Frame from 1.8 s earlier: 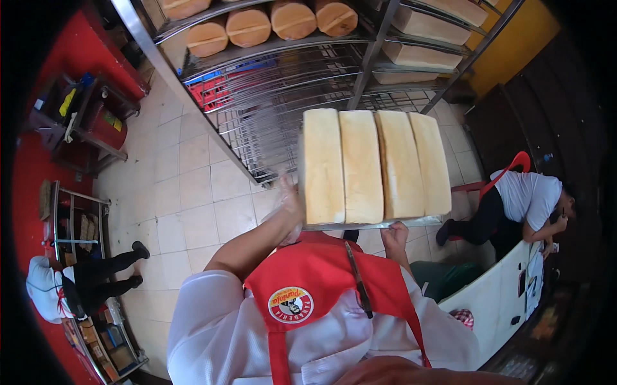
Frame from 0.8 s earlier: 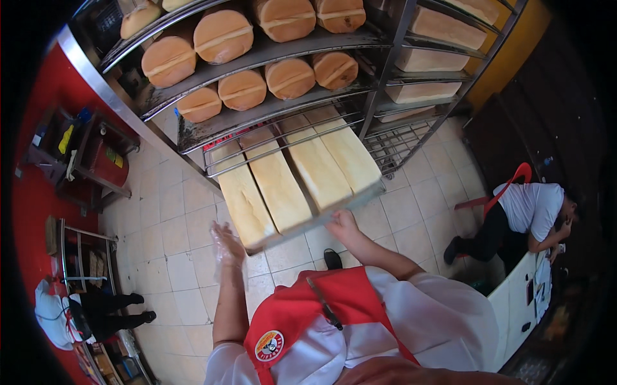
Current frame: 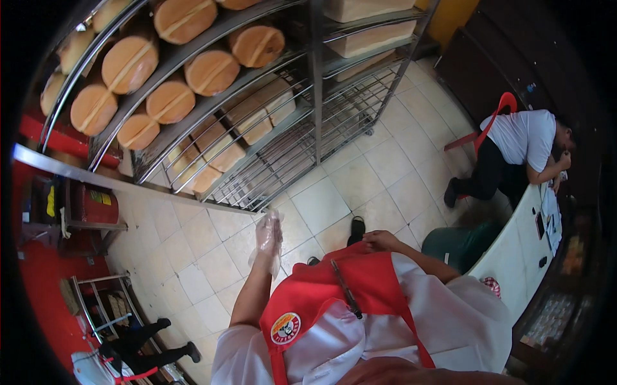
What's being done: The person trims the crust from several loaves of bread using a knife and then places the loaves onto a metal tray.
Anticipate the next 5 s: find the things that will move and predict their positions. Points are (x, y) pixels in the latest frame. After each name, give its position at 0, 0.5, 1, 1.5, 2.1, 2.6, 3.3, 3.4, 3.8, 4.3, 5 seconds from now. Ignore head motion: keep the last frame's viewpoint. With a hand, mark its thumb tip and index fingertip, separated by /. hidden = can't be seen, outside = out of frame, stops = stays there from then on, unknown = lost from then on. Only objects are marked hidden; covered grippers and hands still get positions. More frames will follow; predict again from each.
metal tray with long pale loaves: hidden hidden hidden hidden hidden hidden (338, 84) (340, 85) (347, 90) (356, 75) (385, 58)
rectangular pale bread loaf: hidden hidden hidden hidden hidden hidden (335, 86) (342, 84) (352, 79) (361, 63) (377, 46)
left hand: (268, 211)/(272, 217) (236, 165)/(220, 170) (358, 145)/(353, 150) (376, 129)/(376, 131) (407, 118)/(413, 123) (439, 129)/(439, 131) (415, 112)/(415, 118) (407, 108)/(406, 114) (366, 114)/(367, 123) (355, 93)/(360, 105) (404, 89)/(404, 93)
right hand: (363, 233)/(363, 235) (447, 190)/(441, 194) (449, 132)/(445, 134) (435, 77)/(433, 80) (366, 72)/(366, 73) (331, 94)/(332, 96) (351, 82)/(351, 86) (356, 76)/(355, 82) (359, 67)/(364, 76) (368, 58)/(371, 65) (374, 36)/(376, 44)

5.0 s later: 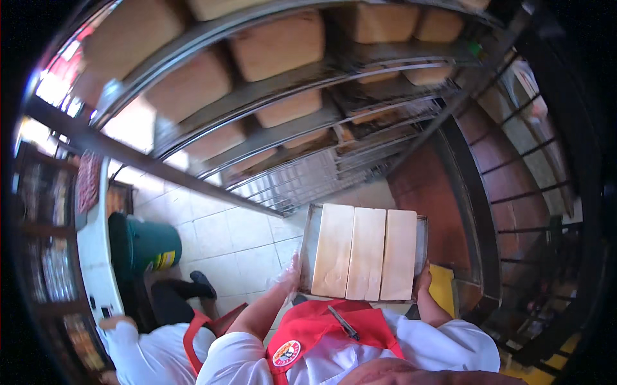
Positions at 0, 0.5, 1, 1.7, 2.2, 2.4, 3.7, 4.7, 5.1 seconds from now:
metal tray with long pale loaves: (363, 253) (246, 306) (152, 265) (105, 249) (75, 254) stops
rectangular pale bread loaf: (399, 255) (283, 279) (161, 224) (106, 230) (86, 248) (86, 249) (72, 252) (54, 188) (50, 181)
blue-handled knife: hidden hidden (82, 174) (82, 174) (82, 174) (82, 174) (82, 176) (56, 155) (55, 155)
left hand: (294, 256)/(303, 264) (197, 340)/(216, 331) (140, 322)/(159, 302) (87, 292)/(102, 291) (89, 233)/(78, 231) (88, 231)/(76, 230) (75, 238)/(70, 240) (59, 184)/(46, 202) (56, 175)/(41, 195)
right hand: (427, 260)/(417, 265) (329, 261)/(325, 263) (194, 188)/(203, 194) (118, 208)/(127, 215) (110, 217)/(115, 215) (100, 188)/(108, 187) (90, 171)/(85, 170) (58, 154)/(61, 160) (57, 159)/(59, 156)

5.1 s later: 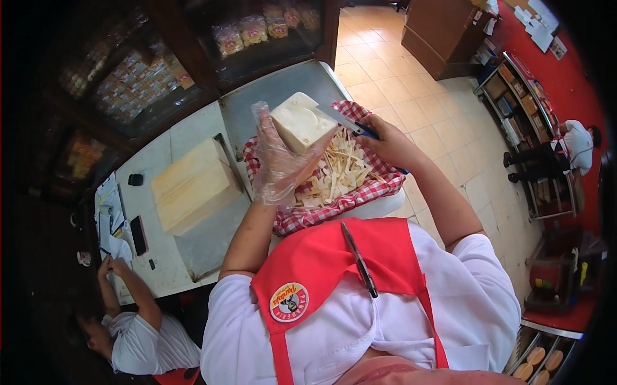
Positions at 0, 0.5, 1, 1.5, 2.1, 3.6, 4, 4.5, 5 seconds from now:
rectangular pale bread loaf: (303, 137) (311, 139) (305, 135) (302, 130) (306, 129) (290, 125) stops
blue-handled knife: (362, 132) (363, 146) (357, 148) (352, 153) (334, 161) (324, 140) (317, 143) (322, 135) (310, 164)
left hand: (321, 147)/(262, 109) (335, 146)/(279, 115) (330, 141)/(267, 113) (322, 135)/(263, 114) (322, 135)/(268, 110) (309, 126)/(248, 110) (308, 125)/(247, 110) (308, 128)/(248, 112) (302, 127)/(247, 108)
right hand: (356, 138)/(361, 126) (353, 134)/(361, 148) (345, 139)/(353, 151) (340, 138)/(342, 149) (328, 137)/(326, 149) (318, 116)/(312, 130) (312, 122)/(308, 135) (316, 117)/(312, 125) (302, 150)/(303, 154)

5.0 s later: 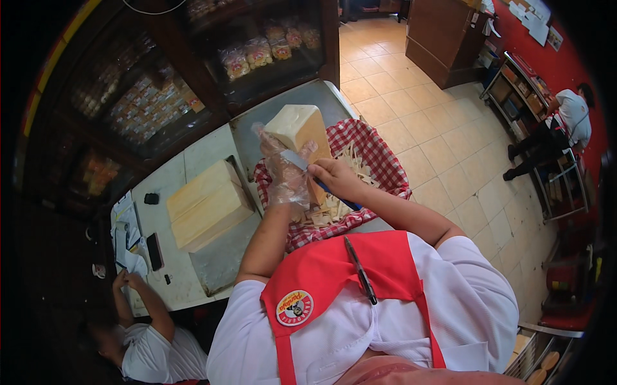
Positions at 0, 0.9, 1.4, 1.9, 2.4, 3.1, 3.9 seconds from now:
rectangular pale bread loaf: (300, 144) (313, 153) (306, 150) (304, 152) (301, 151) (287, 160) (299, 165)
blue-handled knife: (320, 179) (367, 157) (362, 170) (346, 159) (331, 185) (364, 165) (342, 141)
left hand: (311, 145)/(260, 129) (335, 157)/(279, 133) (328, 159)/(268, 130) (321, 160)/(259, 131) (317, 157)/(254, 134) (290, 161)/(263, 144) (282, 184)/(253, 168)
right hand: (312, 166)/(313, 170) (349, 142)/(356, 149) (347, 157)/(354, 166) (342, 136)/(338, 148) (327, 163)/(324, 179) (355, 143)/(355, 157) (336, 119)/(325, 133)

